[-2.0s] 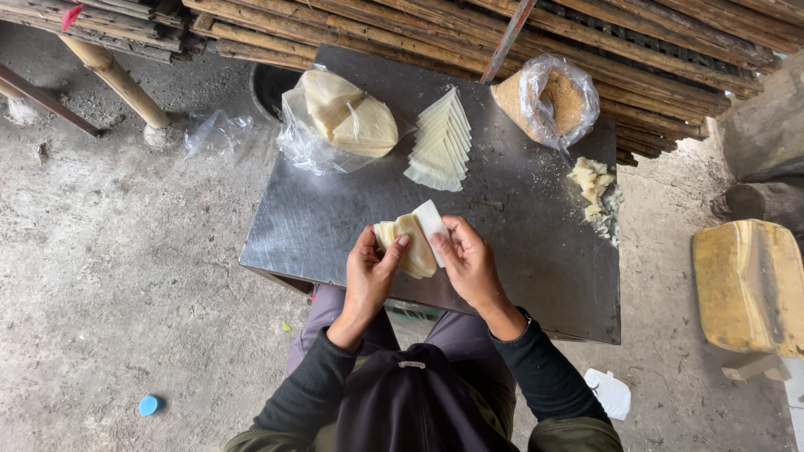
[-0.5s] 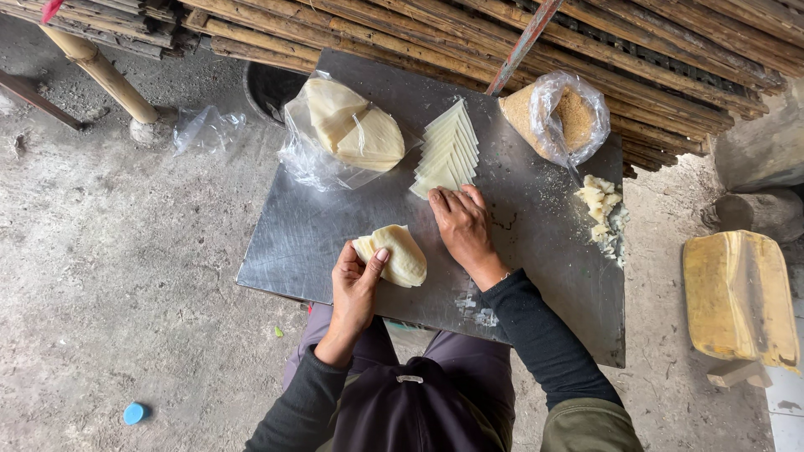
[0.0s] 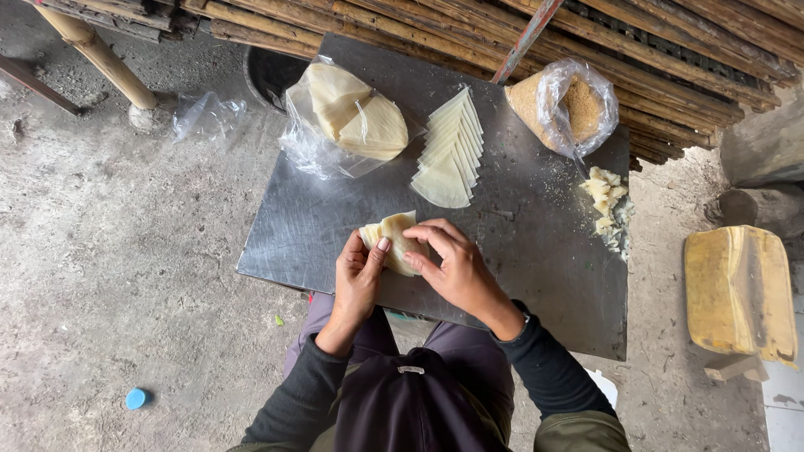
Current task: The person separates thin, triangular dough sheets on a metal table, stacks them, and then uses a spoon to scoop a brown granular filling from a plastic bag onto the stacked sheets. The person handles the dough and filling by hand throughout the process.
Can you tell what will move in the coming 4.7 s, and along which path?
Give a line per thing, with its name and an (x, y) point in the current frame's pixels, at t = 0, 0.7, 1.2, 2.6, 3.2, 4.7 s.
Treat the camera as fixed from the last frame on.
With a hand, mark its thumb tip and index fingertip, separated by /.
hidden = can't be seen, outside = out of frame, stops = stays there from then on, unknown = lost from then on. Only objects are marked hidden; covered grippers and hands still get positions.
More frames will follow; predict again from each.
stack of triangular dough sheets: (394, 242) (391, 247) (394, 247) (396, 249) (399, 257) (412, 253)
left hand: (384, 242)/(387, 234) (398, 250)/(390, 241) (404, 252)/(392, 244) (402, 252)/(397, 248) (401, 249)/(400, 243) (405, 256)/(407, 245)
right hand: (411, 254)/(413, 234) (411, 253)/(412, 242) (418, 245)/(418, 243) (418, 241)/(412, 240) (413, 246)/(414, 244) (416, 254)/(419, 250)

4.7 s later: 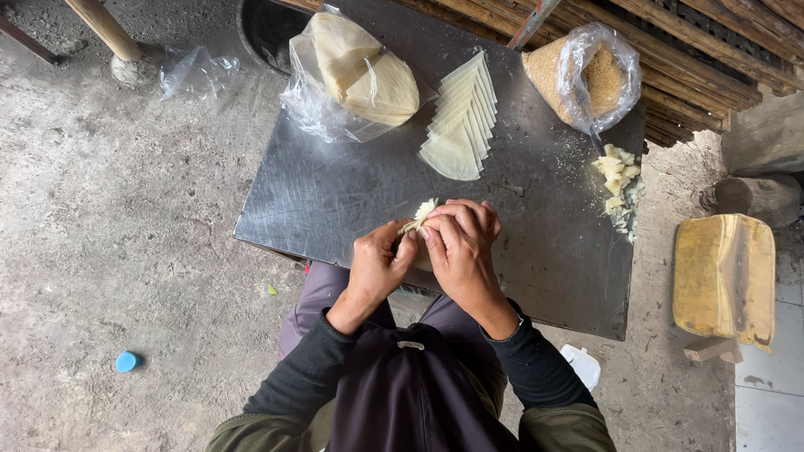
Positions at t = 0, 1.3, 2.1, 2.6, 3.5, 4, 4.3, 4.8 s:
stack of triangular dough sheets: (418, 230) (411, 227) (400, 224) (401, 224) (402, 224) (399, 226) (398, 230) (407, 231)
thin triangular dough sheet: hidden (436, 217) (522, 165) (447, 146) (444, 150) (447, 165) (447, 165) hidden
left hand: (410, 233)/(413, 221) (400, 225)/(401, 215) (372, 219)/(382, 211) (375, 219)/(384, 212) (378, 221)/(387, 212) (387, 223)/(394, 213) (399, 229)/(396, 214) (398, 227)/(395, 219)
right hand: (423, 231)/(426, 227) (429, 233)/(445, 205) (533, 160)/(547, 143) (448, 170)/(444, 150) (434, 172)/(431, 153) (408, 233)/(412, 210) (418, 223)/(418, 213) (486, 181)/(481, 176)

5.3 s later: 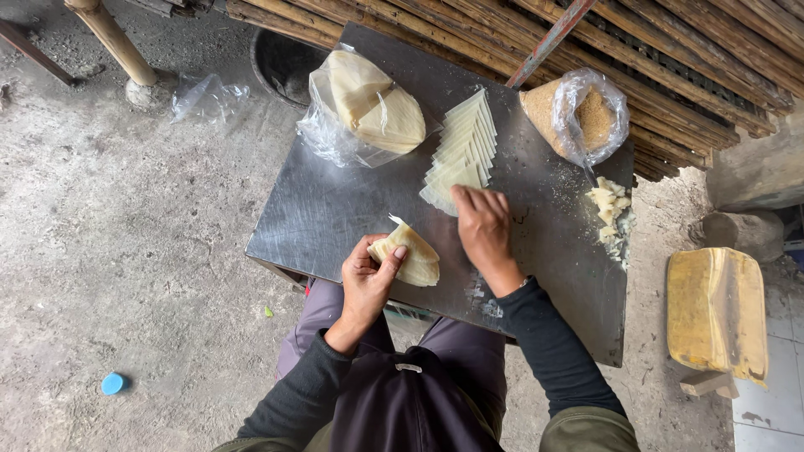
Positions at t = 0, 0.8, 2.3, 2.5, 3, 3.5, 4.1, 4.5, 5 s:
thin triangular dough sheet: hidden hidden (501, 176) (445, 196) (446, 197) (446, 204) (446, 204) hidden hidden
thin triangular dough sheet: hidden hidden hidden hidden hidden hidden (436, 233) (447, 209) (446, 203)
right hand: (460, 196)/(457, 184) (451, 204)/(451, 189) (500, 190)/(501, 179) (453, 211)/(452, 197) (446, 219)/(441, 205) (453, 220)/(454, 203) (447, 238)/(443, 234) (472, 201)/(471, 189) (448, 226)/(444, 213)

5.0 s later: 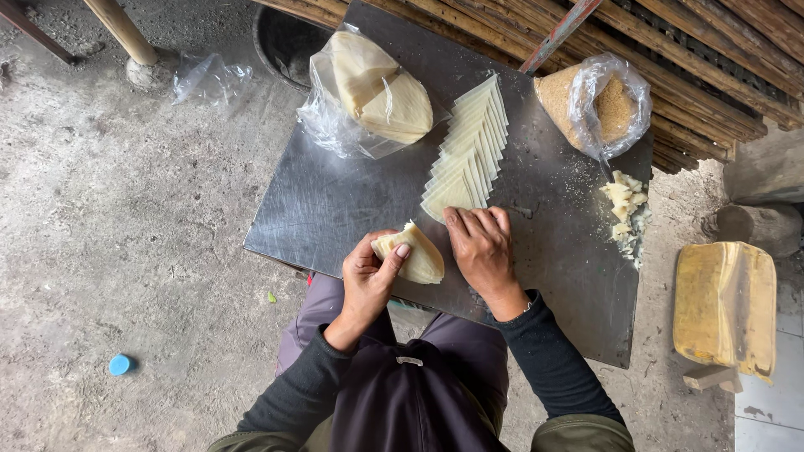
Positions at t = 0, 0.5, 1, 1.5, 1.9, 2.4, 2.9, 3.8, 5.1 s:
thin triangular dough sheet: hidden hidden hidden hidden (428, 245) (430, 249) (504, 187) (448, 212) (453, 228)
right hand: (451, 222)/(447, 209) (447, 226)/(442, 212) (449, 226)/(449, 209) (414, 270)/(427, 237) (433, 254)/(432, 242) (439, 251)/(433, 246) (511, 204)/(511, 196) (444, 240)/(441, 225) (430, 263)/(434, 254)

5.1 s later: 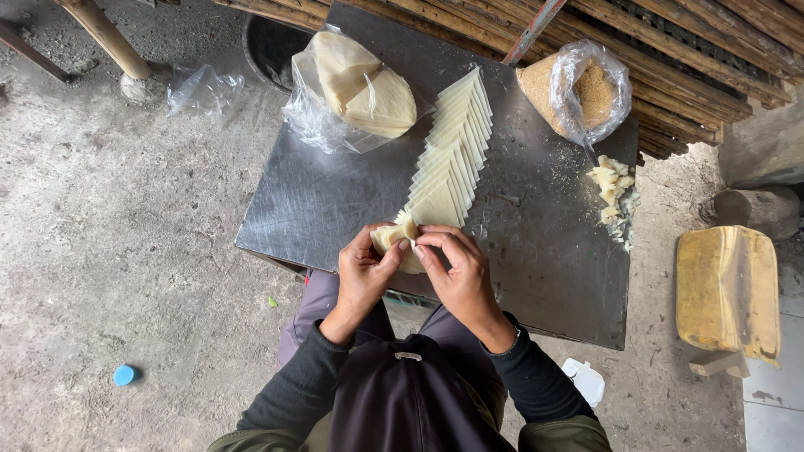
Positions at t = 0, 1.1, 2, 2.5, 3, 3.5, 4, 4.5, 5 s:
stack of triangular dough sheets: (398, 239) (408, 242) (410, 242) (413, 242) (414, 244) (412, 245) (420, 254) (410, 244) (404, 238)
left hand: (403, 244)/(398, 229) (414, 254)/(411, 247) (413, 255)/(412, 250) (419, 257)/(417, 248) (416, 257)/(416, 249) (414, 257)/(411, 249) (413, 265)/(415, 249) (401, 251)/(404, 233) (391, 234)/(394, 240)
right hand: (418, 248)/(421, 239) (430, 252)/(424, 242) (429, 255)/(428, 245) (430, 253)/(431, 245) (438, 255)/(437, 249) (425, 256)/(427, 249) (442, 216)/(435, 201) (441, 240)/(436, 237) (421, 291)/(420, 286)

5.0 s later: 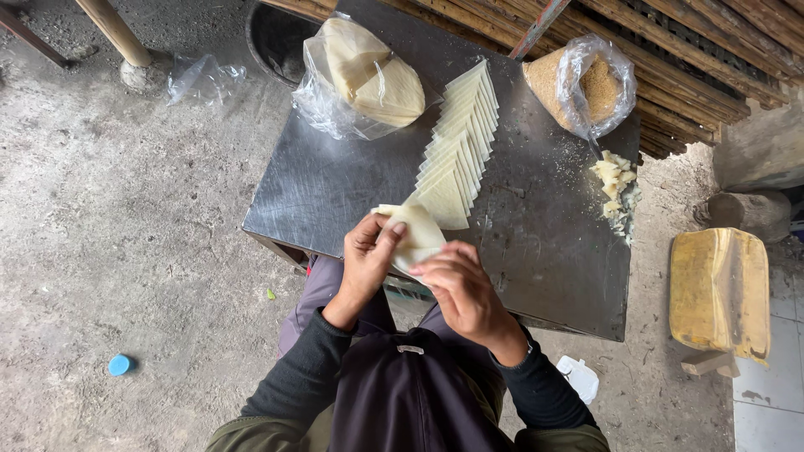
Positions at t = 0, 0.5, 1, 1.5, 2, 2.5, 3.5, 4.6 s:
stack of triangular dough sheets: (410, 230) (381, 217) (385, 220) (387, 220) (397, 223) (398, 232) (383, 225) (394, 220)
thin triangular dough sheet: (415, 257) (427, 251) (438, 214) (437, 208) (441, 205) (441, 205) hidden hidden
thin triangular dough sheet: hidden hidden hidden hidden hidden (409, 214) (440, 206) (443, 218)
left hand: (397, 226)/(399, 232) (360, 218)/(364, 221) (363, 223)/(368, 223) (367, 225)/(371, 226) (376, 230)/(387, 227) (364, 240)/(402, 229) (374, 228)/(374, 226) (375, 233)/(383, 216)
right hand: (428, 281)/(427, 275) (442, 227)/(443, 221) (452, 191)/(456, 188) (451, 190)/(460, 175) (421, 251)/(436, 224) (420, 239)/(419, 218) (435, 222)/(434, 211) (452, 225)/(456, 211)

